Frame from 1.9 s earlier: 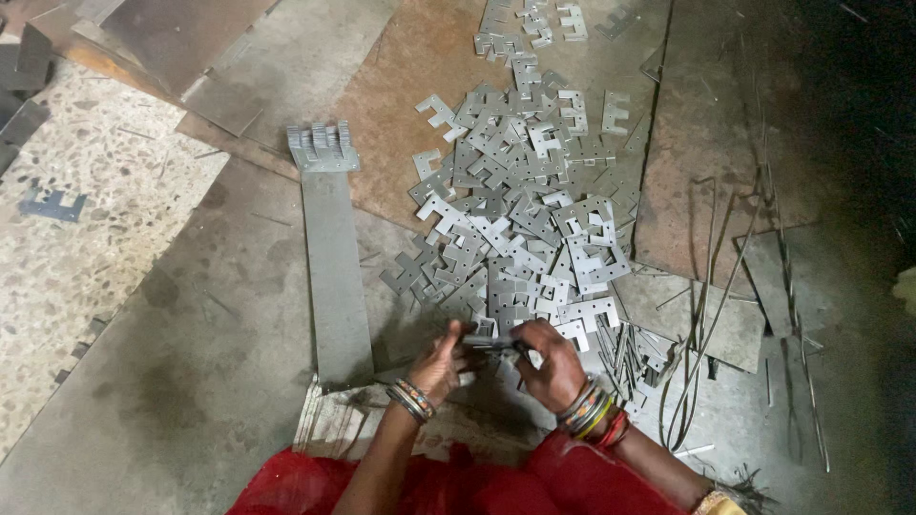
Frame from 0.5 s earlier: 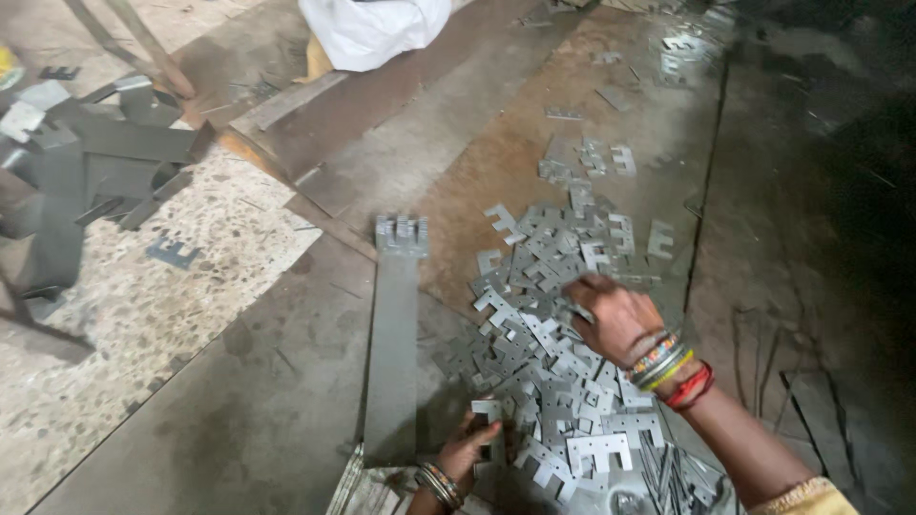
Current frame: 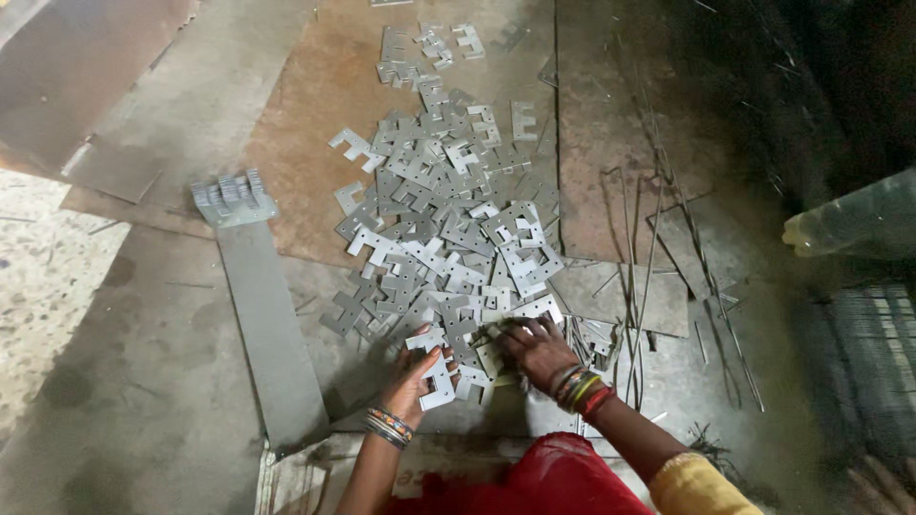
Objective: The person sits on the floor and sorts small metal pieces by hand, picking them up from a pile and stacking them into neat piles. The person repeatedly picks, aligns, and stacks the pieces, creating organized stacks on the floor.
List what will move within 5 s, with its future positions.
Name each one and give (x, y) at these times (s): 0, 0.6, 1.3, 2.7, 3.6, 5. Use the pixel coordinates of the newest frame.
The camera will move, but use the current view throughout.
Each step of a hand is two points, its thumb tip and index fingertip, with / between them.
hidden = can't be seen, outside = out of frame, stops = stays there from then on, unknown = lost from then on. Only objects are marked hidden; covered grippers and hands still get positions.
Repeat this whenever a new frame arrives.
stack of E-shaped metal plates: (432, 368) (454, 390) (454, 387) (419, 383) (397, 395) (403, 403)
left hand: (434, 352)/(427, 331) (434, 352)/(457, 348) (451, 366)/(447, 341) (372, 349)/(423, 349) (340, 369)/(398, 358) (365, 368)/(403, 358)
right hand: (520, 353)/(495, 326) (552, 326)/(534, 305) (528, 280)/(530, 258) (469, 370)/(465, 334) (431, 330)/(399, 312) (468, 402)/(460, 373)

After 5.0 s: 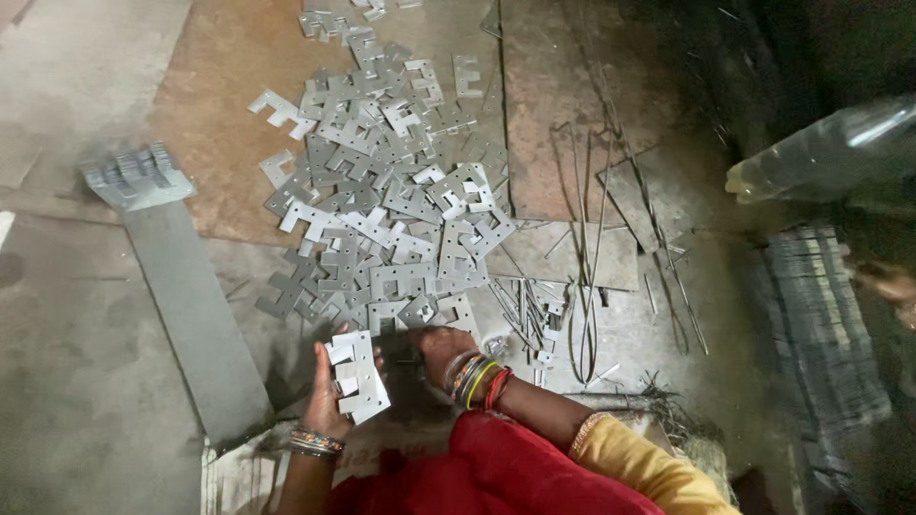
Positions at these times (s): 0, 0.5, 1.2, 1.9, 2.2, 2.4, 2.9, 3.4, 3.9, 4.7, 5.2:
stack of E-shaped metal plates: (358, 376) (359, 366) (371, 370) (361, 370) (351, 374) (351, 374) (361, 378) (358, 374) (355, 380) (386, 373) (389, 358)
left hand: (313, 345)/(355, 330) (324, 338)/(374, 338) (320, 339)/(384, 336) (320, 343)/(371, 342) (327, 346)/(357, 344) (325, 356)/(351, 345) (344, 356)/(364, 349) (343, 352)/(360, 345) (318, 348)/(360, 344) (367, 339)/(393, 338) (357, 343)/(382, 335)
right hand: (425, 368)/(416, 340) (433, 348)/(443, 304) (425, 288)/(403, 255) (412, 335)/(403, 299) (418, 340)/(406, 300) (420, 321)/(411, 286) (422, 269)/(418, 233) (402, 290)/(377, 266) (470, 258)/(453, 237) (475, 245)/(448, 235) (444, 301)/(442, 280)

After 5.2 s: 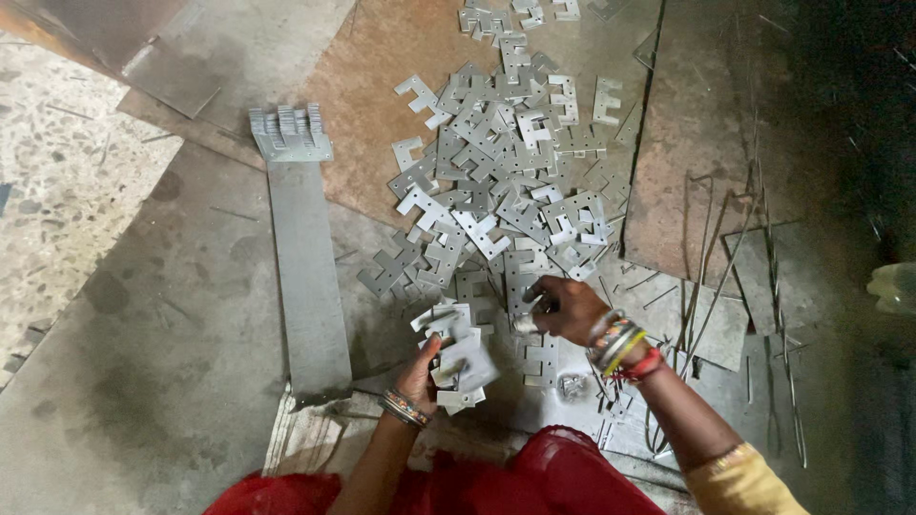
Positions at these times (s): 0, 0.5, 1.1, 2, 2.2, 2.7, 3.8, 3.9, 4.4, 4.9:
stack of E-shaped metal plates: (458, 360) (441, 363) (446, 368) (419, 364) (426, 367) (436, 373) (426, 368) (424, 374) (411, 374) (415, 365)
left hand: (433, 337)/(455, 336) (411, 333)/(444, 332) (422, 334)/(443, 331) (387, 328)/(421, 335) (403, 333)/(422, 333) (428, 342)/(450, 344) (412, 360)/(427, 356) (409, 363)/(422, 354) (372, 346)/(410, 345) (389, 346)/(414, 344)
right hand: (532, 323)/(532, 302) (496, 303)/(506, 286) (557, 305)/(553, 286) (493, 341)/(475, 316) (525, 330)/(551, 299) (521, 354)/(532, 336) (467, 320)/(480, 279) (472, 318)/(488, 287) (463, 317)/(451, 300) (515, 367)/(493, 342)

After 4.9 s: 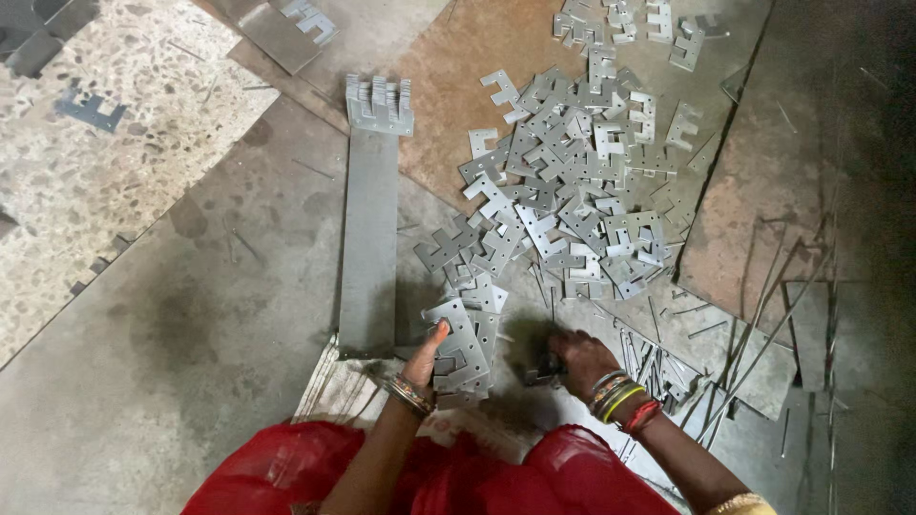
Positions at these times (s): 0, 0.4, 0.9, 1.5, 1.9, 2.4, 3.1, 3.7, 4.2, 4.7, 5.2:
stack of E-shaped metal plates: (461, 348) (476, 363) (506, 366) (508, 368) (519, 371) (580, 383) (562, 369) (557, 360) (554, 374) (545, 384) (506, 329)
left hand: (441, 325)/(463, 328) (467, 339)/(485, 344) (502, 354)/(509, 351) (501, 349)/(511, 348) (501, 355)/(523, 361) (554, 396)/(571, 360) (526, 322)/(540, 306) (527, 312)/(552, 303) (516, 319)/(543, 317) (535, 377)/(535, 349) (486, 322)/(502, 300)
right hand: (563, 368)/(544, 340) (533, 349)/(524, 298) (529, 379)/(537, 334) (562, 363)/(556, 340) (544, 362)/(539, 343) (555, 405)/(603, 356) (555, 399)/(598, 348) (548, 393)/(603, 339) (550, 405)/(597, 359) (562, 413)/(565, 377) (507, 355)/(510, 308)

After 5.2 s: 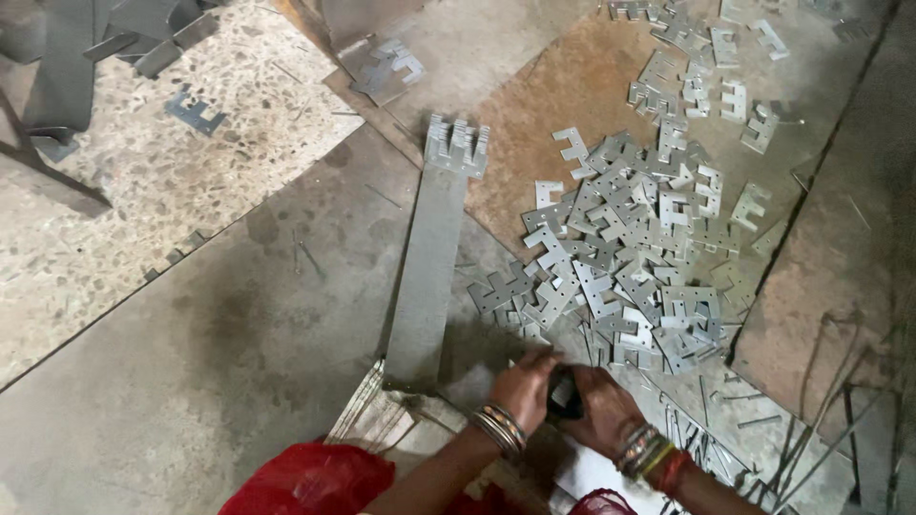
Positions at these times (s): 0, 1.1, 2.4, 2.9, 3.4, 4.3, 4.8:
stack of E-shaped metal plates: (561, 392) (446, 161) (453, 173) stops
stack of E-shaped metal plates: hidden hidden hidden (517, 291) (560, 371) (616, 410) (563, 413)
left hand: (541, 381)/(559, 361) (410, 132)/(419, 140) (432, 417)/(437, 383) (506, 301)/(503, 278) (556, 370)/(553, 360) (583, 376)/(591, 387) (574, 400)/(580, 381)
right hand: (558, 419)/(566, 370) (453, 195)/(491, 145) (603, 321)/(611, 288) (580, 404)/(575, 369) (638, 420)/(634, 398) (656, 444)/(660, 414) (731, 343)/(752, 314)

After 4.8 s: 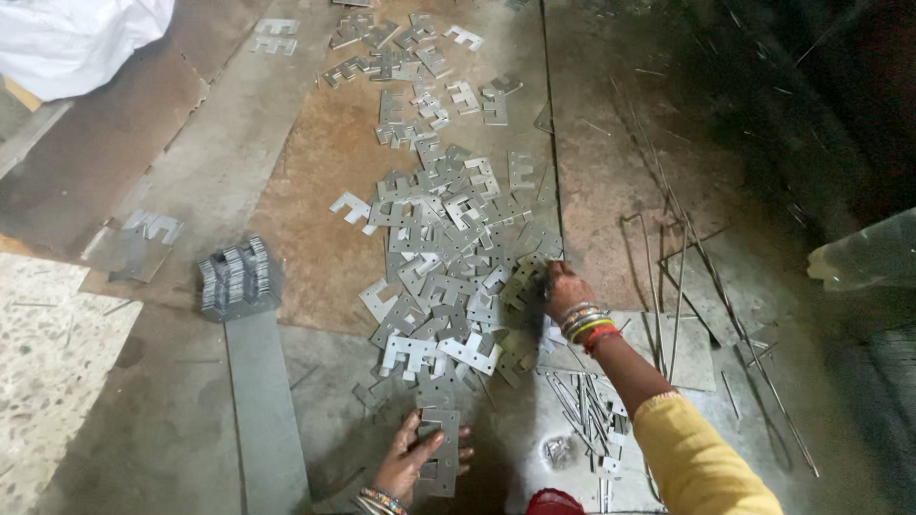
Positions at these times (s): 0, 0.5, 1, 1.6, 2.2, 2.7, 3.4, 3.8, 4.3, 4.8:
stack of E-shaped metal plates: (437, 452) (432, 444) (426, 444) (432, 452) (424, 448) (423, 451) (416, 446) (416, 446) (421, 450) (421, 454)
left hand: (437, 435)/(442, 410) (432, 430)/(436, 404) (431, 434)/(424, 406) (433, 435)/(427, 411) (421, 432)/(422, 408) (419, 429)/(422, 415) (393, 417)/(422, 412) (378, 414)/(428, 418) (384, 422)/(434, 418) (379, 429)/(434, 427)
right hand: (550, 294)/(551, 262) (528, 347)/(523, 312) (494, 344)/(488, 316) (513, 350)/(526, 328) (489, 329)/(503, 307) (502, 380)/(484, 376) (471, 366)/(467, 337) (497, 384)/(481, 364) (516, 383)/(509, 362) (482, 406)/(489, 361)

